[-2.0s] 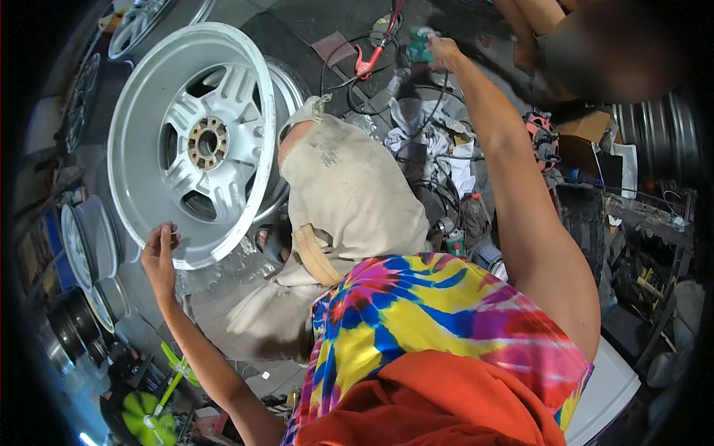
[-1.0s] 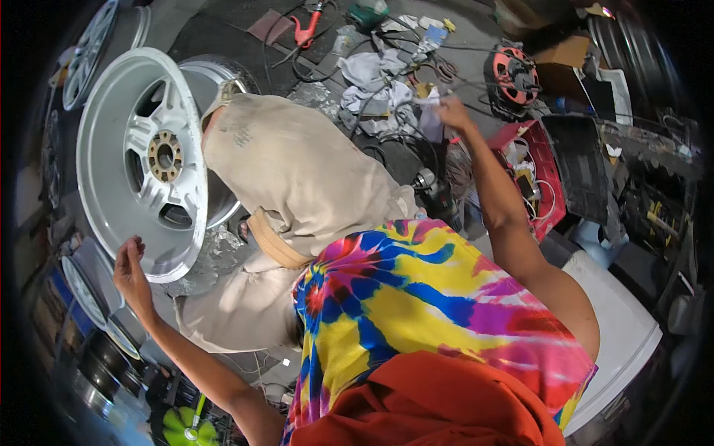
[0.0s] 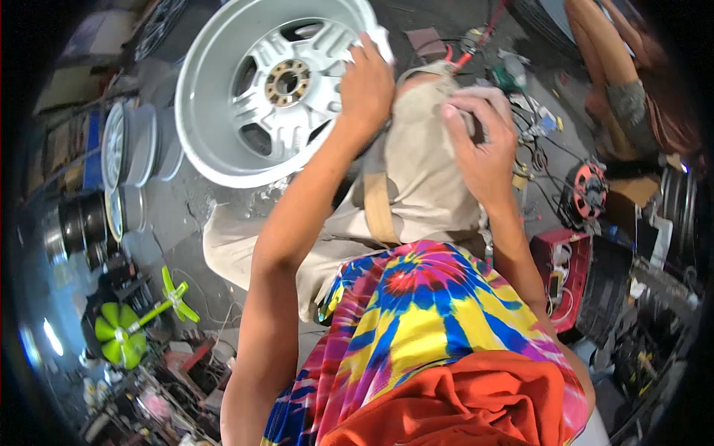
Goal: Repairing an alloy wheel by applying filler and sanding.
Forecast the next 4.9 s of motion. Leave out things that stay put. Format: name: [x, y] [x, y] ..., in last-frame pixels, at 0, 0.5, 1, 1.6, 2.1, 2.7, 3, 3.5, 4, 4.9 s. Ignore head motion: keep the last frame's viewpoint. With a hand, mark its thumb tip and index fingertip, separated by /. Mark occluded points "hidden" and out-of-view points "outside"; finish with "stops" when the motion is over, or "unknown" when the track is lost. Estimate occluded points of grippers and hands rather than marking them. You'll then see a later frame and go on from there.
white wiping cloth: [379, 45] [194, 145] outside [342, 50] [444, 17] [464, 100] stops
metal can of filler: [510, 289] [510, 289] [510, 289] [510, 289] [514, 288] [526, 260] [527, 203] [531, 184] stops
round metal can lid: hidden hidden hidden hidden [522, 297] [539, 273] [538, 211] [537, 185] [540, 185] hidden
left hand: [385, 63]/[363, 43] [207, 151]/[199, 143] outside [358, 24]/[355, 23] [467, 19]/[448, 15] [518, 139]/[501, 124] [507, 130]/[495, 117] [513, 131]/[497, 117] [513, 131]/[498, 117] [451, 146]/[455, 132]
right hand: [452, 111]/[456, 107] [471, 88]/[479, 92] [485, 96]/[492, 104] [510, 252]/[518, 252] [506, 290]/[531, 304] [514, 271]/[548, 262] [517, 213]/[547, 201] [516, 188]/[546, 177] [522, 190]/[550, 186] [541, 201]/[544, 218]

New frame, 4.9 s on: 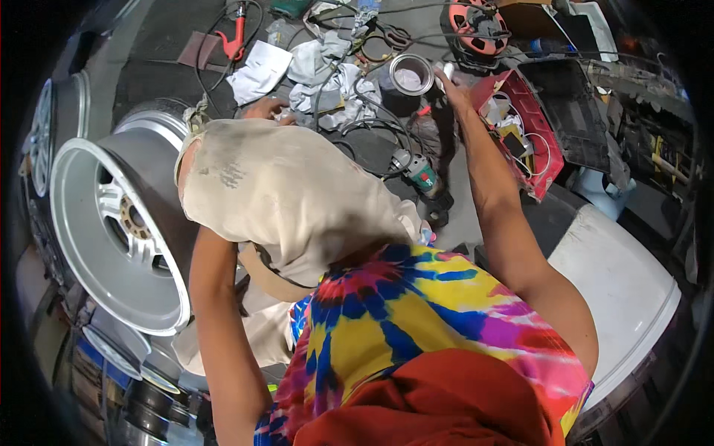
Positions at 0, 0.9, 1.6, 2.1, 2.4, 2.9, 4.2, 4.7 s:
yellow card with printed mark: hidden hidden [260, 51] [252, 107] [227, 128] [137, 104] [297, 29] [335, 21]
plain yellow card piece: hidden hidden hidden hidden hidden [270, 153] [308, 145] [308, 145]
small metal knife: hidden hidden hidden hidden hidden hidden [436, 73] [453, 42]
left hand: [293, 118]/[287, 102] [327, 109]/[326, 104] [265, 55]/[240, 63] [235, 62]/[213, 56] [214, 79]/[217, 101] [110, 90]/[123, 80] [274, 32]/[275, 22] [314, 13]/[321, 19]
right hand: [435, 74]/[455, 84] [441, 129]/[449, 116] [376, 71]/[387, 66] [254, 60]/[262, 61] [230, 79]/[251, 73] [341, 30]/[343, 24] [445, 67]/[441, 67] [500, 50]/[484, 43]

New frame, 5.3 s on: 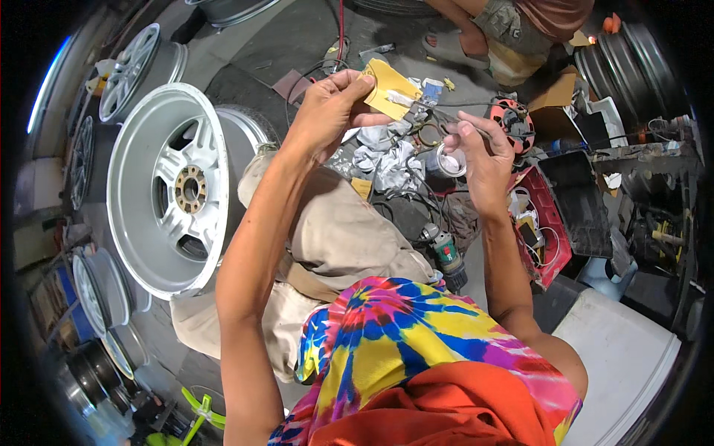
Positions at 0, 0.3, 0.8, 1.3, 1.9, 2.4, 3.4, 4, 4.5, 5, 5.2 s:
yellow card with printed mark: [390, 88] [382, 85] [364, 83] [380, 78] [199, 115] [253, 154] [217, 224] [227, 189] [225, 201] stops
small metal knife: [430, 113] [412, 105] [399, 116] [423, 121] hidden hidden [186, 165] [215, 143] [210, 160] stops
small white hardener tube: hidden hidden hidden hidden [473, 167] [502, 160] [194, 200] [209, 208] [218, 215] stops
left hand: [374, 76]/[383, 82] [362, 75]/[374, 79] [345, 74]/[355, 80] [352, 72]/[362, 73] [187, 120]/[197, 115] [219, 161]/[233, 159] [201, 218]/[211, 210] [207, 223]/[194, 207] [214, 223]/[204, 216] [210, 224]/[204, 216] [206, 223]/[202, 215]
right hand: [464, 127]/[457, 117] [431, 138]/[430, 119] [421, 141]/[418, 124] [436, 131]/[427, 125] [475, 162]/[482, 169] [482, 163]/[497, 167] [194, 204]/[201, 201] [212, 169]/[227, 159] [207, 183]/[223, 176] [204, 187]/[218, 182] [207, 186]/[219, 181]

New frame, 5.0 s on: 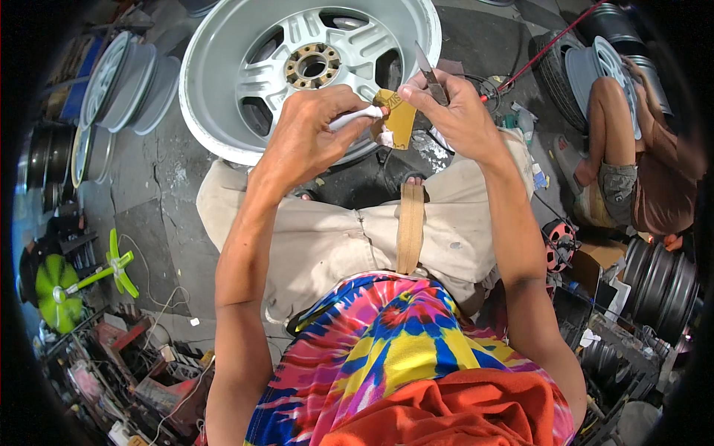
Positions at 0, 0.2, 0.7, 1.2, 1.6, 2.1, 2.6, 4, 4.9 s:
yellow card with printed mark: [395, 119] [396, 121] [401, 113] [517, 97] [513, 108] [497, 124] [438, 121] [404, 68] [394, 70]
small metal knife: [430, 74] [431, 73] [451, 65] [577, 104] [565, 105] [552, 97] [492, 93] [436, 93] [430, 88]
small white hardener tube: [357, 116] [356, 114] [350, 108] [387, 135] [404, 148] [417, 158] stops
left hand: [368, 122]/[366, 109] [364, 118]/[366, 106] [360, 112]/[360, 94] [460, 163]/[451, 151] [426, 167]/[419, 157] [461, 96]/[472, 105] [437, 92]/[432, 100] [390, 54]/[393, 55] [376, 51]/[383, 50]
right hand: [404, 91]/[407, 98] [405, 92]/[407, 98] [423, 84]/[420, 91] [549, 96]/[544, 102] [541, 102]/[534, 103] [515, 98]/[506, 98] [466, 113]/[460, 109] [449, 104]/[448, 96] [446, 101]/[443, 89]

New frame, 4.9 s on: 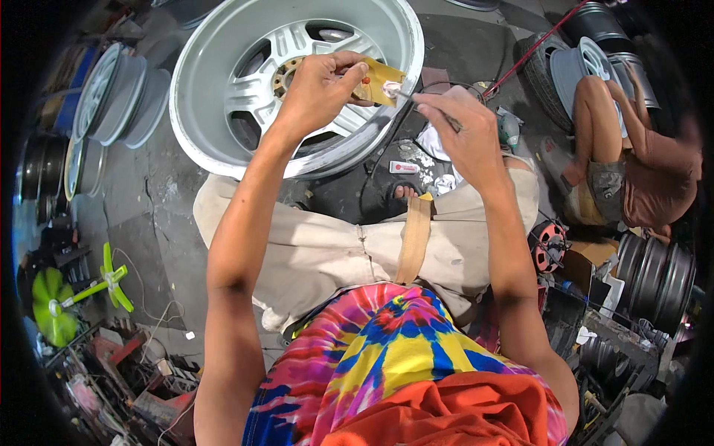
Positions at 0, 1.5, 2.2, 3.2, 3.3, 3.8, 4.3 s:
yellow card with printed mark: [380, 83] [382, 76] [386, 80] [384, 71] [385, 71] [371, 70] [376, 74]
small metal knife: [415, 99] [412, 92] [416, 102] [406, 85] [400, 88] [412, 92] [412, 85]
left hand: [362, 64]/[369, 63] [360, 57]/[371, 58] [363, 59]/[375, 57] [365, 56]/[373, 59] [365, 57]/[374, 60] [358, 56]/[360, 52] [359, 58]/[363, 52]
right hand: [432, 111]/[428, 100] [426, 110]/[425, 94] [436, 107]/[426, 108] [422, 104]/[419, 85] [419, 106]/[415, 87] [433, 106]/[426, 89] [431, 103]/[426, 91]

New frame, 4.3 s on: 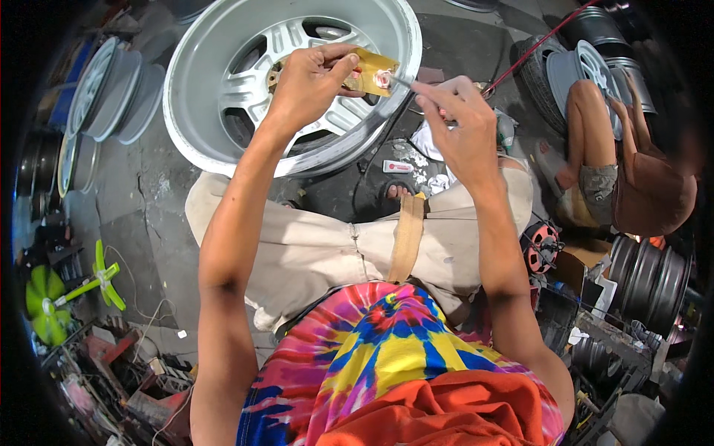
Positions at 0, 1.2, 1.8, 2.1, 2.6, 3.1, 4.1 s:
yellow card with printed mark: [373, 72] [370, 73] [365, 69] [369, 71] [376, 79] [371, 70] [361, 62]
small metal knife: [408, 85] [415, 96] [411, 95] [415, 91] [410, 92] [414, 90] [414, 98]
left hand: [356, 57]/[360, 50] [353, 55]/[360, 50] [352, 52]/[357, 45] [350, 53]/[357, 46] [362, 58]/[371, 53] [352, 51]/[361, 46] [340, 44]/[350, 44]
right hand: [427, 103]/[423, 91] [429, 105]/[423, 96] [425, 109]/[421, 95] [426, 106]/[421, 93] [429, 102]/[423, 93] [428, 112]/[421, 101] [431, 111]/[425, 109]

